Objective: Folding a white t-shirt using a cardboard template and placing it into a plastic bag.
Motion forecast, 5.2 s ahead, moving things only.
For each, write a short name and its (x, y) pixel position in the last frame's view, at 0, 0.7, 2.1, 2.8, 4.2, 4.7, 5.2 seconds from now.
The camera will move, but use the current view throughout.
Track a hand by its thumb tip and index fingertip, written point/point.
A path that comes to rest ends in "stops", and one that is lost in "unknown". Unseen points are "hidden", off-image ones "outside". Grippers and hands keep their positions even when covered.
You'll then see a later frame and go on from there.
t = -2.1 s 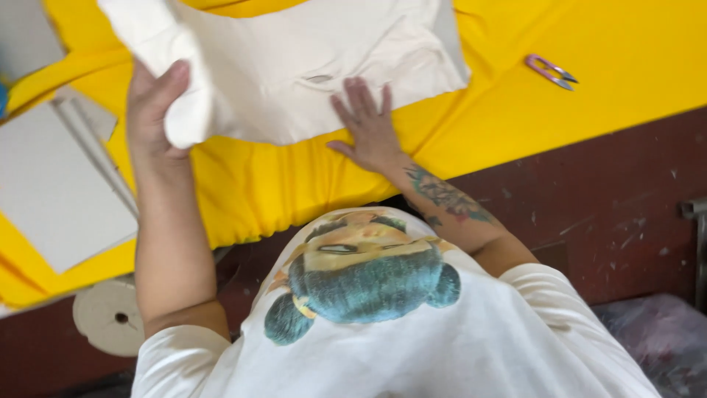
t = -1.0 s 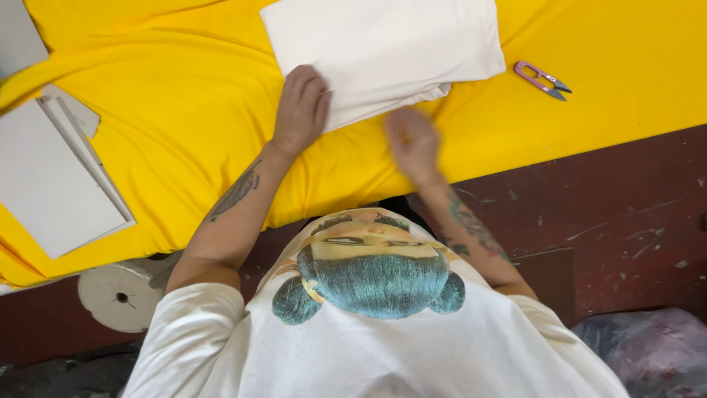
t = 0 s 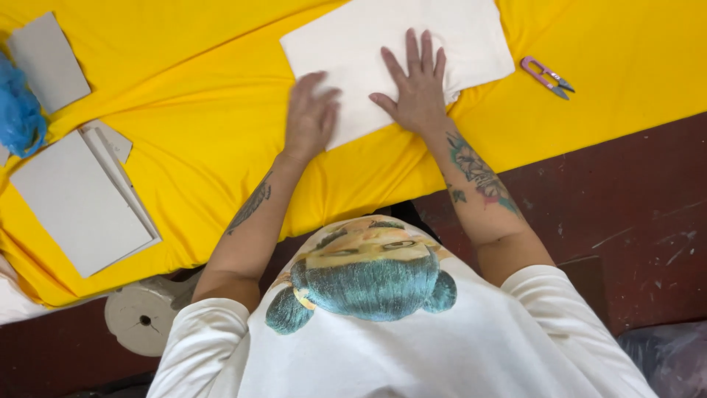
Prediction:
cream FUBU t-shirt: (395, 61) (352, 32) (294, 122) (290, 126) (291, 126) (293, 127) (272, 135)
left hand: (334, 106)/(335, 91) (334, 23)/(346, 6) (333, 122)/(312, 97) (276, 117)/(274, 106) (316, 100)/(310, 91) (307, 93)/(311, 92) (299, 92)/(299, 92)
right hand: (368, 95)/(383, 45) outside (366, 77)/(389, 83) (370, 81)/(383, 88) (395, 50)/(390, 53) (351, 97)/(366, 95) (327, 127)/(310, 111)

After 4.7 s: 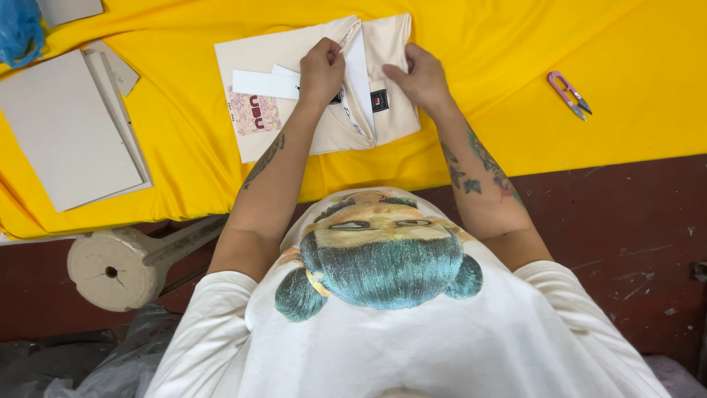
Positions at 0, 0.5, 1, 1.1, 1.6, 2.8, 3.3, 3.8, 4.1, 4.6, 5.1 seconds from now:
cream FUBU t-shirt: (317, 88) (296, 90) (284, 91) (284, 94) (287, 97) (289, 105) (292, 102) (286, 101) (287, 109) stops
left hand: (338, 57)/(342, 57) (333, 52)/(332, 52) (337, 35)/outside (340, 33)/(353, 3) (341, 16)/(341, 10) (337, 33)/(330, 6) (356, 35)/(366, 16) (328, 132)/(350, 127) (330, 138)/(355, 134) (329, 141)/(344, 139) (348, 135)/(363, 135)
right hand: (383, 69)/(398, 71) (353, 95)/(340, 73) (327, 100)/(319, 64) (329, 96)/(320, 64) (331, 97)/(322, 65) (330, 106)/(328, 57) (339, 127)/(318, 72) (344, 109)/(333, 72) (344, 136)/(336, 110) (341, 133)/(334, 105) (317, 98)/(315, 71)

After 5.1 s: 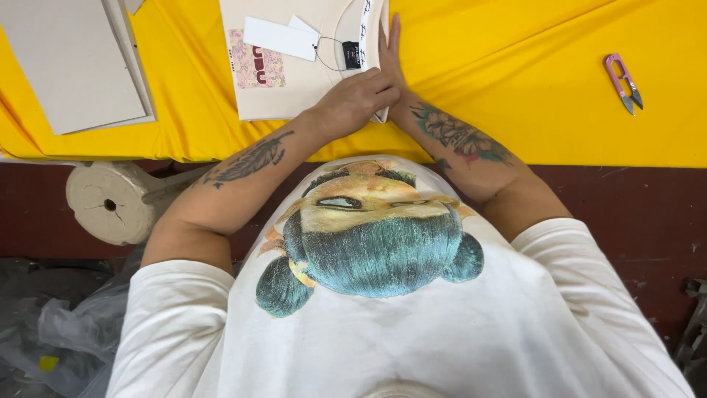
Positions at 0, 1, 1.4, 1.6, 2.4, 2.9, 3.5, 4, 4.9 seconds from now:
cream FUBU t-shirt: (306, 55) (379, 44) (370, 41) (374, 38) (381, 21) (372, 24) (384, 24) (398, 15) (340, 4)
left hand: (375, 94)/(393, 97) (326, 86)/(324, 95) (323, 55)/(314, 43) (308, 57)/(320, 52) (330, 53)/(339, 51) (306, 56)/(316, 44) (291, 49)/(289, 48) outside (292, 14)/(274, 1)

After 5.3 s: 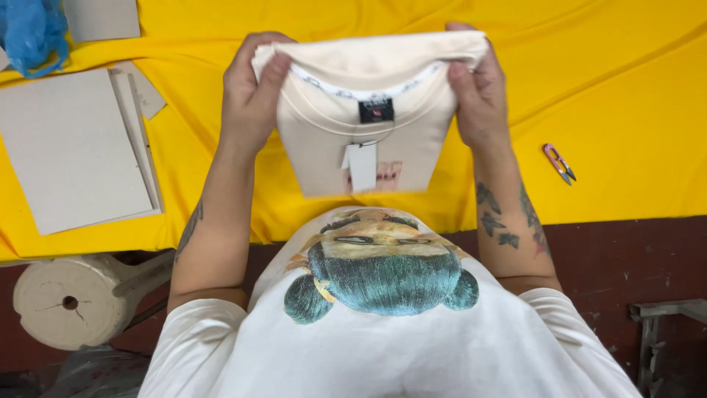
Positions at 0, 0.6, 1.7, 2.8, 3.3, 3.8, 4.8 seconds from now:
cream FUBU t-shirt: (368, 116) (368, 134) (533, 39) stops
cream FUBU t-shirt: hidden hidden hidden outside outside (298, 56) (288, 143)
left hand: (286, 58)/(291, 46) (325, 130)/(312, 103) outside outside unknown
right hand: (454, 65)/(452, 41) (417, 117)/(419, 104) (409, 73)/(414, 56) outside unknown

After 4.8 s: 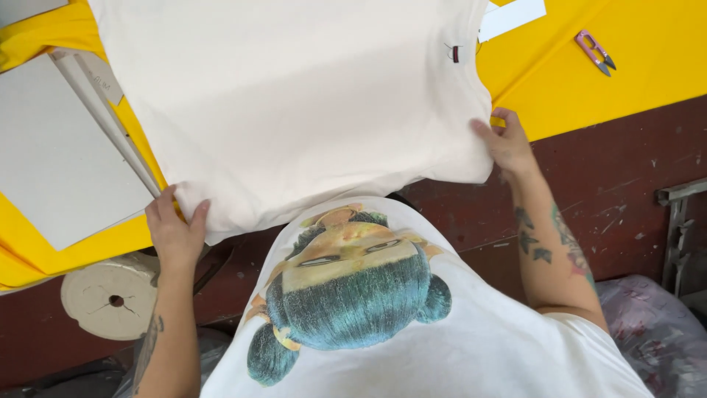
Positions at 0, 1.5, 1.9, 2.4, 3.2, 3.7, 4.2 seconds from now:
cream FUBU t-shirt: (304, 99) (311, 130) (311, 130) (317, 119) (293, 96) (287, 92) (284, 100)
pink thread snips: (594, 52) (615, 36) (427, 132) (356, 123) (179, 115) (275, 99) (382, 81)
left hand: (208, 208)/(177, 190) (362, 153)/(364, 152) (412, 150)/(430, 103) (360, 128)/(360, 105) (179, 129)/(154, 107) (124, 95)/(124, 84) (379, 92)/(383, 75)
right hand: (478, 120)/(492, 111) (622, 42)/(622, 28) (416, 138)/(417, 131) (435, 111)/(452, 85) (427, 99)/(442, 81) (430, 98)/(450, 78) (430, 80)/(453, 63)

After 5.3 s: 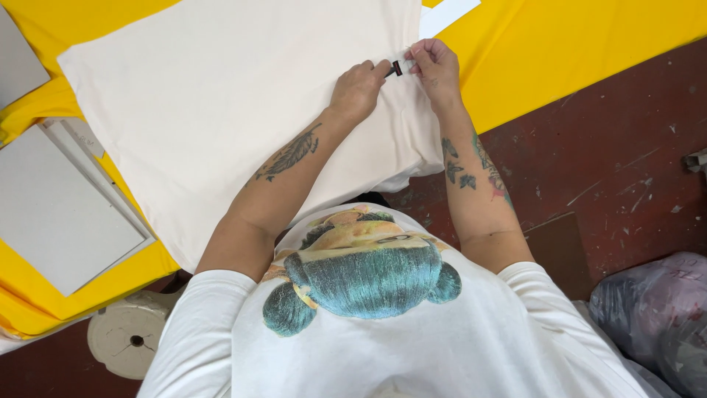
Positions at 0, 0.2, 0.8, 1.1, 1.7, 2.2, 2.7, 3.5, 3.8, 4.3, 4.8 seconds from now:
cream FUBU t-shirt: (260, 116) (261, 116) (256, 114) (272, 119) (274, 112) (275, 98) (259, 88) stops
pink thread snips: (389, 71) (386, 68) (357, 63) (136, 104) (8, 180) stops
left hand: (379, 79)/(381, 75) (382, 76)/(382, 67) (361, 71)/(357, 60) (144, 111)/(136, 99) (104, 99)/(91, 72) (71, 51)/(71, 49) (139, 101)/(120, 83) (210, 148)/(205, 133) (208, 151)/(204, 139) (200, 136)/(197, 131) (202, 128)/(202, 125)
right hand: (415, 46)/(410, 49) (413, 47)/(409, 50) (394, 64)/(399, 62) (510, 31)/(527, 22) outside outside outside (342, 86)/(355, 57) (346, 89)/(359, 59) (348, 92)/(359, 65) (295, 83)/(302, 50)

